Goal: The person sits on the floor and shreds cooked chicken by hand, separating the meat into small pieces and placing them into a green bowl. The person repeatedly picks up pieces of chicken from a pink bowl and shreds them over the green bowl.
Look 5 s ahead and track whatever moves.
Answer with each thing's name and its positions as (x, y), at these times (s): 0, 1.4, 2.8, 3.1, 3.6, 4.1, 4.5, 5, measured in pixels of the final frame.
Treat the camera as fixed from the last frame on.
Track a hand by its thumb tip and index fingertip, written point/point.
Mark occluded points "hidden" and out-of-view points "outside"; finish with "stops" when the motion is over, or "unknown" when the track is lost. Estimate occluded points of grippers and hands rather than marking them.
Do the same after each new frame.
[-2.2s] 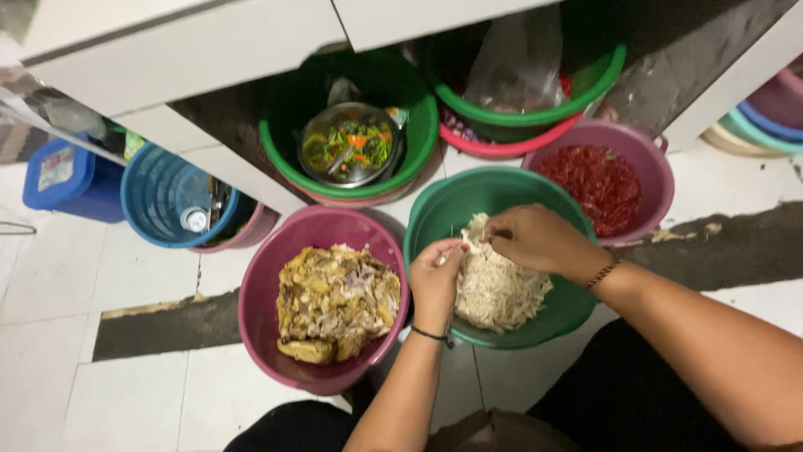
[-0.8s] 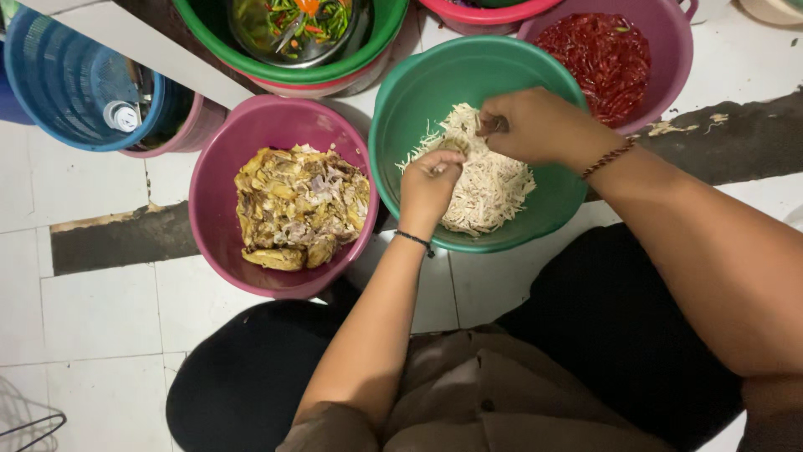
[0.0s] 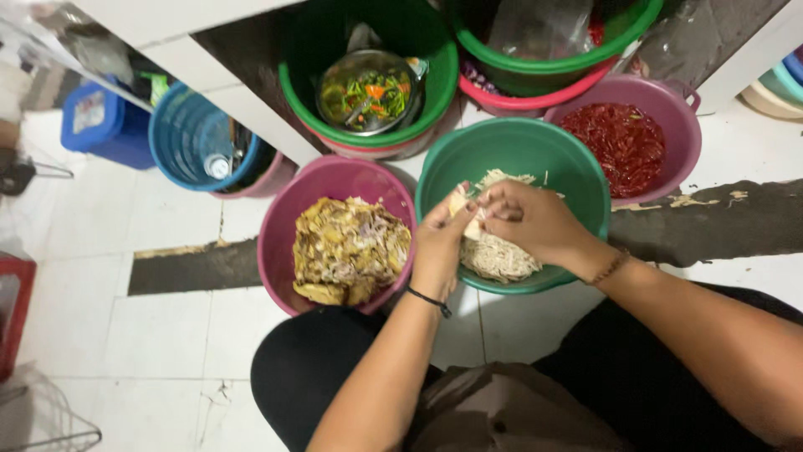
piece of cooked chicken: (467, 213) (486, 219) (473, 218) (471, 210) (494, 222) (491, 228) (488, 224) (473, 221)
left hand: (471, 208)/(469, 184) (490, 229)/(489, 217) (481, 220)/(480, 210) (465, 214)/(465, 205) (500, 231)/(505, 222) (495, 233)/(502, 223) (489, 234)/(495, 225) (480, 226)/(481, 210)
right hand: (485, 224)/(479, 207) (508, 226)/(505, 219) (521, 210)/(524, 194) (541, 194)/(540, 184) (512, 211)/(503, 193) (505, 215)/(496, 206) (505, 211)/(492, 204) (518, 198)/(509, 198)

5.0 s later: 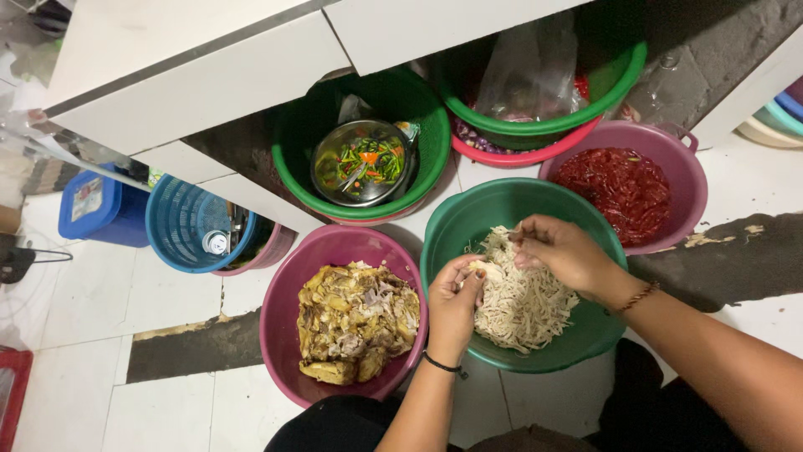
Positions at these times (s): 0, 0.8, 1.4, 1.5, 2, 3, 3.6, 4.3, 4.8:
left hand: (484, 273)/(484, 256) (481, 266)/(477, 262) (480, 278)/(486, 265) (488, 280)/(486, 265) (486, 279)/(487, 272) (484, 272)/(488, 269) (494, 271)/(494, 259) (473, 268)/(472, 258) (470, 266)/(470, 254)
right hand: (520, 241)/(512, 241) (499, 276)/(498, 254) (500, 270)/(500, 254) (501, 272)/(500, 257) (502, 272)/(500, 258) (513, 254)/(504, 254) (519, 270)/(513, 254) (513, 251)/(505, 249) (523, 242)/(519, 235)

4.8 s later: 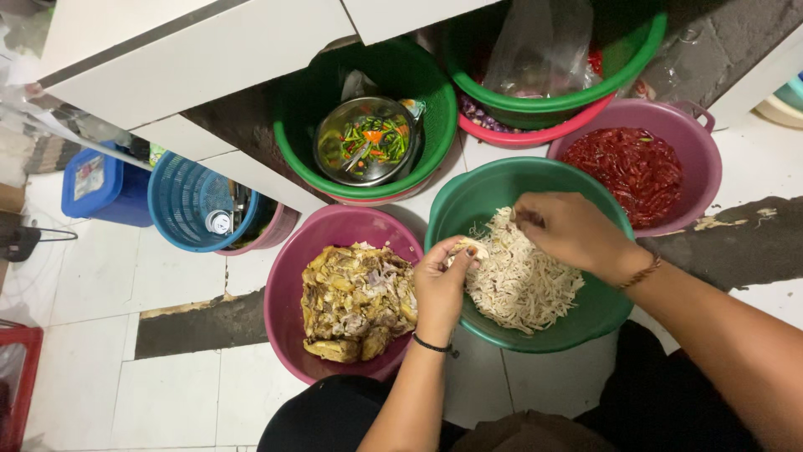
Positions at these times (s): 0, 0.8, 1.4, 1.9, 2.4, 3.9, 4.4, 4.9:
right hand: (524, 227)/(520, 220) (519, 226)/(516, 219) (520, 240)/(510, 239) (509, 250)/(499, 235) (495, 241)/(495, 229) (504, 241)/(502, 228) (497, 248)/(496, 231) (505, 241)/(503, 239)

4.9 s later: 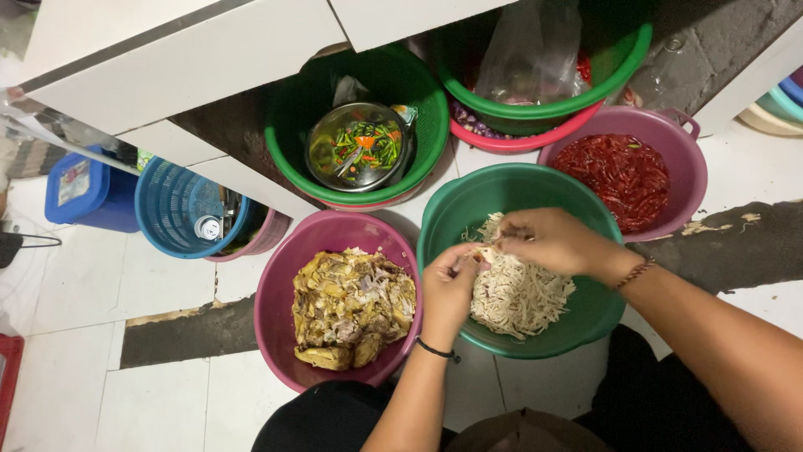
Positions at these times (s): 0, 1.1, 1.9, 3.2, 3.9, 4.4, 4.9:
piece of cooked chicken: (486, 252) (478, 255) (474, 255) (478, 254) (447, 253) (470, 243) (474, 269)
left hand: (475, 260)/(481, 247) (483, 259)/(477, 247) (476, 260)/(475, 249) (476, 263)/(477, 254) (443, 248)/(457, 239) (464, 253)/(467, 246) (470, 257)/(473, 246)
right hand: (506, 248)/(504, 246) (494, 257)/(495, 240) (501, 245)/(500, 239) (498, 237)/(499, 233) (469, 270)/(460, 256) (482, 253)/(486, 238) (514, 253)/(515, 239)

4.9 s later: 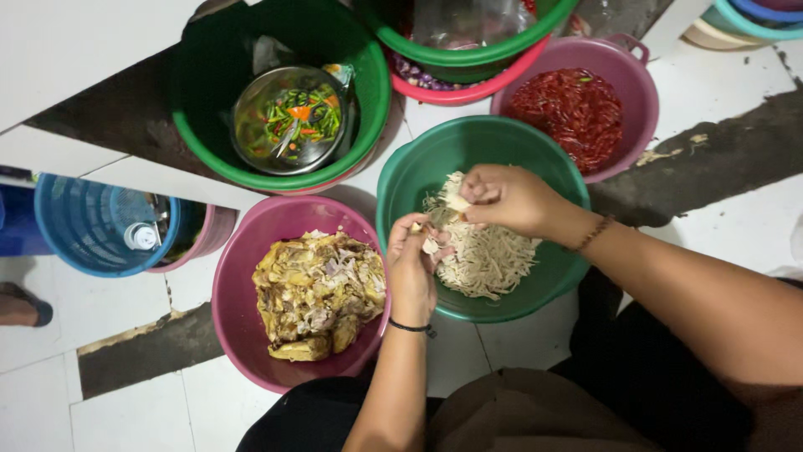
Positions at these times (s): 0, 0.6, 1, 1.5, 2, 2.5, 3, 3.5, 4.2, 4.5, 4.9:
piece of cooked chicken: (429, 241) (447, 227) (445, 228) (457, 228) (454, 226) (443, 229) (454, 229) (452, 227) (449, 221) stops
left hand: (423, 229)/(424, 217) (452, 232)/(452, 224) (449, 228)/(450, 222) (462, 232)/(463, 227) (459, 230)/(461, 226) (449, 228)/(450, 222) (457, 232)/(459, 229) (454, 228)/(457, 221) (450, 231)/(446, 218) (443, 229)/(438, 215) (444, 231)/(439, 218)
right hand: (466, 217)/(465, 202) (464, 225)/(459, 208) (488, 204)/(478, 209) (485, 218)/(480, 206) (474, 227)/(468, 213) (488, 210)/(483, 211) (474, 223)/(469, 211) (470, 236)/(462, 219) (462, 229)/(457, 210) (478, 211)/(479, 197) (464, 226)/(457, 212)

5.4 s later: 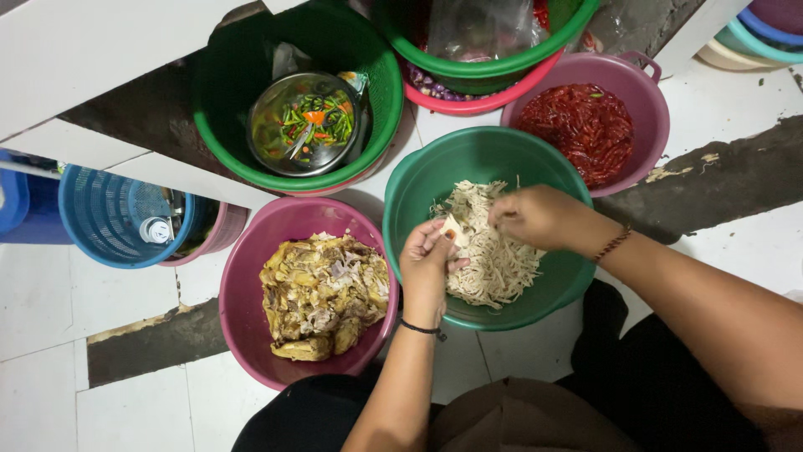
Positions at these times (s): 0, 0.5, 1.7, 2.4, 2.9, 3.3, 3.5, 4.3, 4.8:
piece of cooked chicken: (452, 230) (458, 233) (465, 236) (466, 232) (468, 233) (455, 236) (459, 230) (459, 236) (468, 234)
left hand: (449, 236)/(446, 222) (456, 237)/(454, 224) (460, 237)/(460, 228) (464, 240)/(467, 234) (466, 242)/(467, 235) (449, 243)/(459, 223) (457, 242)/(454, 217) (460, 242)/(462, 225) (469, 244)/(471, 227)
right hand: (493, 227)/(487, 216) (486, 218)/(483, 203) (481, 224)/(477, 208) (476, 238)/(469, 219) (477, 231)/(470, 220) (495, 224)/(493, 217) (477, 235)/(475, 223) (493, 210)/(486, 209) (485, 230)/(474, 219)

